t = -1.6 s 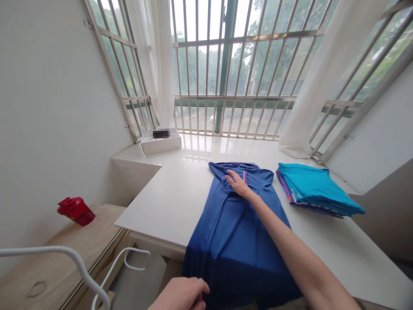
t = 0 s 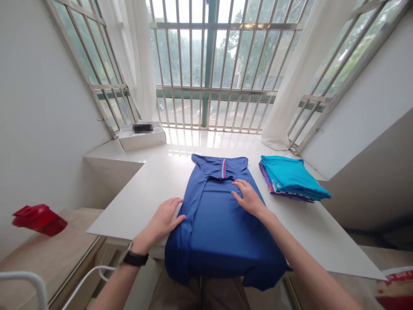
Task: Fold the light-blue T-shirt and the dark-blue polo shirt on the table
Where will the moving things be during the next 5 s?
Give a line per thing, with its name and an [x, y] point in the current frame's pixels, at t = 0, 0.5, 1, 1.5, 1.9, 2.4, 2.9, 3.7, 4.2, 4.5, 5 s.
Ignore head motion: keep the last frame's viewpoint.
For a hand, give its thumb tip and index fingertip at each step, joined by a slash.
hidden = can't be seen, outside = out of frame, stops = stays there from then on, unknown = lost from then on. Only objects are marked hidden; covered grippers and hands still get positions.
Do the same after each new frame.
dark-blue polo shirt: [222, 220] [222, 220] [220, 226] [219, 221] [223, 216] [224, 216] [224, 215] [222, 219] [223, 234] [223, 246] [224, 258]
left hand: [185, 213]/[186, 201] [174, 265]/[172, 256] [170, 270]/[161, 275] [186, 259]/[182, 264] [184, 258]/[187, 264] [192, 262]/[197, 267] [180, 249]/[185, 244] [180, 260]/[176, 253] [180, 288]/[178, 286] [170, 309]/[175, 297] unknown
right hand: [232, 191]/[231, 185] [184, 273]/[181, 258] [197, 265]/[197, 270] [198, 186]/[204, 191] [203, 187]/[205, 192] [208, 185]/[209, 189] [210, 187]/[210, 186] [291, 280]/[293, 274] [270, 288]/[266, 284] [284, 301]/[272, 289] outside

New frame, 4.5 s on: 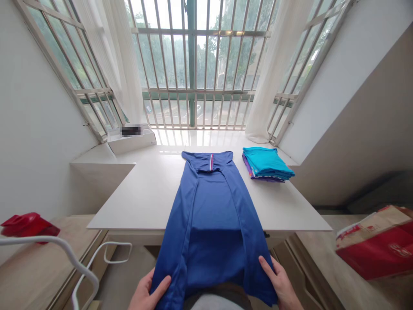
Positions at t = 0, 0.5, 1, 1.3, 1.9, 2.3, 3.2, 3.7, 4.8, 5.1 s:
dark-blue polo shirt: [213, 224] [214, 234] [212, 188] [210, 187] [209, 194] stops
right hand: [260, 256]/[253, 252] [285, 296]/[279, 262] [253, 171]/[252, 167] [230, 194]/[230, 184] [229, 215]/[232, 198] [233, 215]/[234, 203] [235, 188]/[238, 190] [238, 183]/[241, 188] [236, 188]/[235, 185] [236, 188]/[237, 189]

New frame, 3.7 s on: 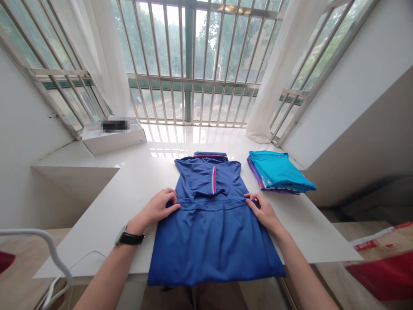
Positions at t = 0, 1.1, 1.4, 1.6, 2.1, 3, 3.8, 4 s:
right hand: [247, 199]/[251, 204] [246, 204]/[242, 199] [245, 205]/[246, 205] [245, 204]/[246, 205] [244, 204]/[243, 204] [244, 203]/[246, 205] [243, 198]/[244, 200] [246, 197]/[246, 198]

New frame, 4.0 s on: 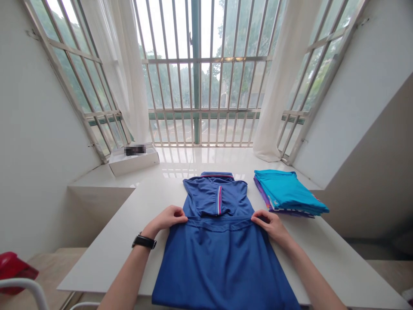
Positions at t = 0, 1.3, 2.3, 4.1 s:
dark-blue polo shirt: [219, 238] [219, 231] [219, 235] [220, 255]
left hand: [189, 220]/[183, 222] [183, 216]/[182, 218] [184, 215]/[180, 217] [157, 303]/[163, 288]
right hand: [251, 218]/[253, 220] [256, 217]/[258, 221] [258, 217]/[263, 219] outside/[295, 297]

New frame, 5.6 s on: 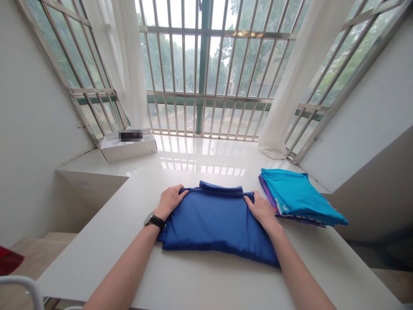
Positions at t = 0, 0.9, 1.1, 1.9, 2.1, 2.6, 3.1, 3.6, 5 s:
dark-blue polo shirt: [217, 222] [207, 219] [215, 226] [216, 218] [215, 218] [213, 209] [206, 203] stops
left hand: [187, 191]/[183, 192] [175, 201]/[177, 200] [182, 218]/[179, 218] [209, 217]/[207, 202] [212, 221]/[218, 208] [221, 227]/[218, 204] [214, 217]/[211, 199] [213, 217]/[212, 204] [196, 240]/[203, 231]
right hand: [246, 196]/[250, 194] [223, 223]/[223, 210] [236, 207]/[235, 202] [225, 197]/[226, 192] [227, 201]/[227, 194] [228, 196]/[228, 187] [221, 229]/[218, 212] [225, 230]/[219, 219] [226, 224]/[222, 218]

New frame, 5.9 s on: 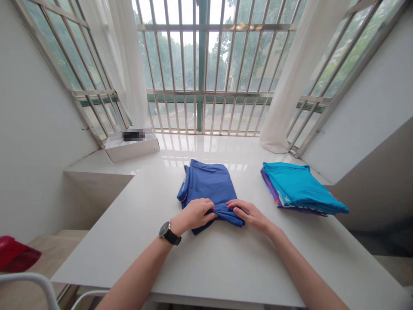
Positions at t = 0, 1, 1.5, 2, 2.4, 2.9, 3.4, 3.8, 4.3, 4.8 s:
left hand: [216, 216]/[215, 215] [213, 218]/[214, 218] [212, 213]/[216, 221] [218, 239]/[220, 228] [206, 232]/[219, 228] [216, 230]/[218, 225] [218, 215]/[216, 217] [220, 228]/[217, 216] [215, 217]/[215, 216] [219, 212]/[214, 215]
right hand: [233, 210]/[228, 211] [231, 225]/[226, 213] [232, 212]/[226, 210] [236, 209]/[228, 208] [237, 211]/[231, 217] [235, 212]/[226, 211] [228, 221]/[225, 212] [230, 212]/[227, 214] [227, 223]/[226, 212] [229, 212]/[227, 213]

